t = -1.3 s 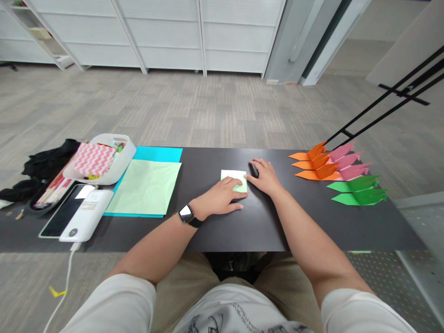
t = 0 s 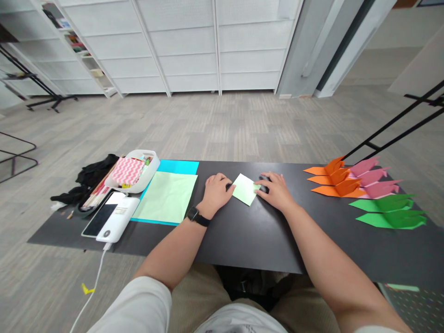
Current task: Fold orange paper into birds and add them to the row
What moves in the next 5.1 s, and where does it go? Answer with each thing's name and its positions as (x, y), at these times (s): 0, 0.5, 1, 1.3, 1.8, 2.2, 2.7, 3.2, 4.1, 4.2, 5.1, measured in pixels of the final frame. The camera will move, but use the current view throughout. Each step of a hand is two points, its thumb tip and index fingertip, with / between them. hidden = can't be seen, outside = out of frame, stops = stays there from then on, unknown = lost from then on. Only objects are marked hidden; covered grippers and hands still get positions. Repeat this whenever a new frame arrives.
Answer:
folded light green paper: (245, 190) (244, 189) (233, 171) (228, 175) (234, 182) (237, 184) (240, 187) (242, 189) stops
left hand: (235, 187)/(232, 185) (237, 189)/(238, 182) (223, 175)/(223, 168) (240, 188)/(244, 184) (244, 201)/(242, 194) (245, 199)/(243, 197) (244, 198)/(244, 198) (243, 199)/(247, 191) (243, 201)/(249, 195) stops
right hand: (256, 191)/(254, 186) (256, 191)/(254, 185) (265, 181)/(261, 173) (258, 188)/(255, 174) (258, 192)/(253, 193) (261, 194)/(256, 194) (262, 194)/(256, 190) (260, 189)/(256, 182) stops

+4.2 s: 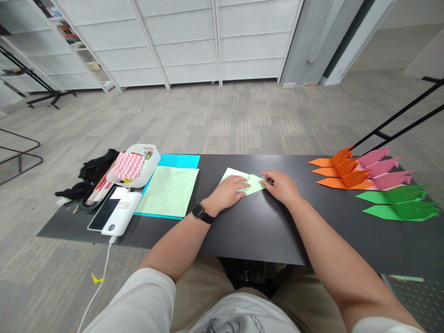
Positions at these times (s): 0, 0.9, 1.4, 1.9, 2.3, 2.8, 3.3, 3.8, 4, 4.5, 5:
right hand: (262, 182)/(259, 176) (262, 180)/(260, 175) (262, 180)/(260, 175) (257, 183)/(257, 172) (253, 188)/(257, 170) (252, 188)/(258, 170) (249, 192)/(256, 170) (252, 189)/(262, 168) (253, 187)/(264, 168) (263, 179)/(275, 165) (269, 176)/(280, 166)

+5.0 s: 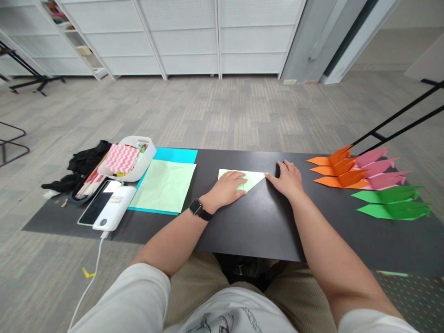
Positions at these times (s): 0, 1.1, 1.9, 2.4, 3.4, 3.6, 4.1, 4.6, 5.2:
folded light green paper: (243, 179) (244, 180) (238, 170) (247, 168) (247, 179) (247, 180) (245, 175) (247, 177) (247, 179)
left hand: (246, 193)/(248, 183) (247, 195)/(248, 183) (241, 180)/(241, 181) (234, 166)/(230, 163) (238, 182)/(243, 178) (236, 181)/(243, 180) (247, 190)/(244, 182) (244, 189)/(244, 188) (244, 190)/(245, 184)
right hand: (267, 173)/(278, 163) (261, 179)/(269, 164) (262, 176)/(258, 173) (270, 172)/(261, 167) (264, 179)/(255, 174) (261, 184)/(254, 183) (263, 178)/(261, 180) (266, 177)/(265, 179) (266, 177)/(265, 179)

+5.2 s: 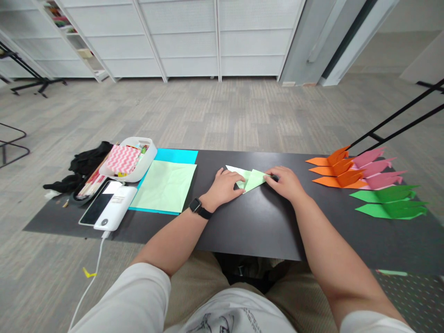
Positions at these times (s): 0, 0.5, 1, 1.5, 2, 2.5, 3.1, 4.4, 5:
right hand: (265, 177)/(264, 179) (265, 176)/(262, 175) (265, 176)/(262, 173) (267, 173)/(264, 165) (250, 186)/(255, 163) (248, 188)/(255, 164) (256, 180)/(267, 161) (272, 171)/(273, 164) (265, 175)/(262, 170)

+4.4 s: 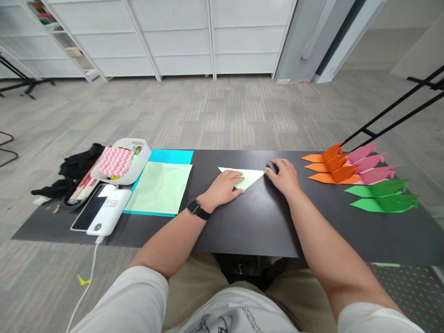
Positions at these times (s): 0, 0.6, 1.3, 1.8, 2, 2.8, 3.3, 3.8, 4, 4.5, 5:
folded light green paper: (245, 178) (245, 177) (248, 163) (244, 161) (244, 157) (255, 176) (251, 173) (251, 173) (251, 174) (251, 178) (252, 179)
left hand: (244, 191)/(246, 180) (243, 189)/(247, 181) (235, 172)/(232, 160) (235, 169)/(231, 170) (234, 169)/(231, 170) (236, 173)/(237, 174) (234, 170)/(235, 171) (234, 170)/(234, 171) (235, 170)/(235, 171) (237, 172)/(237, 172) (239, 174)/(241, 166)
right hand: (267, 169)/(268, 162) (261, 173)/(258, 168) (266, 168)/(267, 169) (262, 169)/(263, 170) (260, 172)/(262, 161) (261, 175)/(259, 170) (267, 173)/(262, 166) (264, 172)/(263, 168) (263, 172)/(262, 169) (259, 177)/(256, 168) (263, 176)/(257, 175)

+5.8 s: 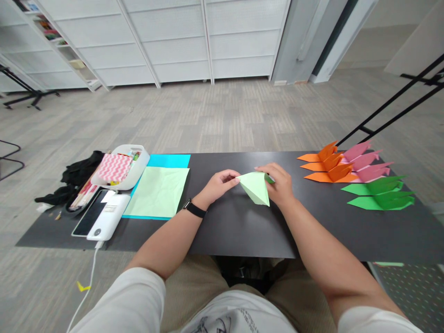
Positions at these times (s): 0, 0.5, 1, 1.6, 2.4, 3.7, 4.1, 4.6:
folded light green paper: (255, 187) (245, 177) (243, 188) (243, 201) (246, 196) stops
left hand: (240, 180)/(240, 179) (229, 172)/(227, 173) (227, 171)/(226, 165) (236, 181)/(238, 176) (236, 187)/(242, 181) (237, 187)/(241, 180) (236, 193)/(243, 184) (236, 192)/(242, 184)
right hand: (260, 176)/(254, 172) (260, 177)/(258, 163) (283, 168)/(273, 152) (245, 186)/(242, 183) (248, 186)/(243, 180) (246, 186)/(242, 179) (245, 185)/(241, 179) (257, 188)/(253, 187)

